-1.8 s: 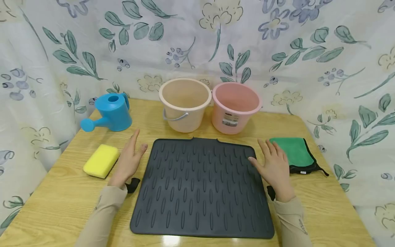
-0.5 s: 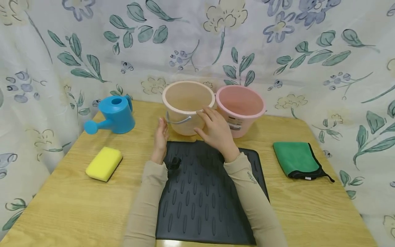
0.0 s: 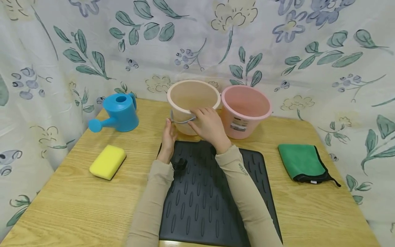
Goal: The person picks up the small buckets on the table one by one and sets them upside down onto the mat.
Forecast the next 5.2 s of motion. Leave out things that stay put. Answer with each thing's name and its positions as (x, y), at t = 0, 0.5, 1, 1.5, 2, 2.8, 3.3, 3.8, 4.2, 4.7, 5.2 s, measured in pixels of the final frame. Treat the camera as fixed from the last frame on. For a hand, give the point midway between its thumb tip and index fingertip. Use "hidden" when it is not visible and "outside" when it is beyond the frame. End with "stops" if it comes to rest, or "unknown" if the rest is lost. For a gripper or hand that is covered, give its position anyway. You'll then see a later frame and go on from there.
beige plastic bucket: (193, 107) (193, 107) (192, 106) (190, 104) (192, 103) (186, 104) (198, 112) (195, 118) (194, 123) (189, 142) (186, 156)
left hand: (165, 118) (168, 120) (166, 120) (166, 120) (161, 114) (152, 106) (174, 113) (209, 132) (218, 142) (213, 154) (205, 162)
right hand: (185, 116) (181, 116) (179, 116) (177, 116) (183, 112) (206, 107) (227, 112) (224, 128) (215, 146) (204, 169) (200, 184)

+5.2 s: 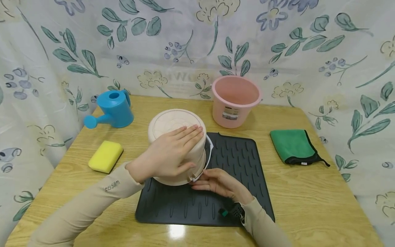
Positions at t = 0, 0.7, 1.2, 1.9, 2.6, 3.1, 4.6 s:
beige plastic bucket: (178, 146) (175, 151) (174, 151) stops
left hand: (194, 150) (189, 149) (188, 154) (188, 155) (223, 165) (224, 135) (209, 125)
right hand: (193, 172) (190, 177) (190, 184) (205, 171) (229, 146) (240, 120) (229, 111)

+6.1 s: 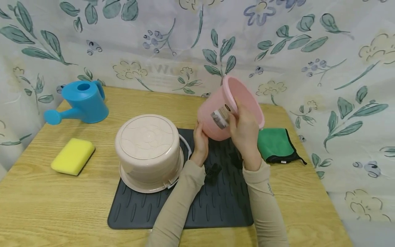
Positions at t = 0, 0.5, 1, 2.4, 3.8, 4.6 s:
pink plastic bucket: (230, 108) (224, 108) (231, 111) (229, 137) (228, 139) (227, 159)
left hand: (197, 115) (195, 111) (203, 113) (209, 130) (260, 157) (256, 165)
right hand: (228, 106) (237, 107) (247, 113) (254, 132) (245, 155) (228, 184)

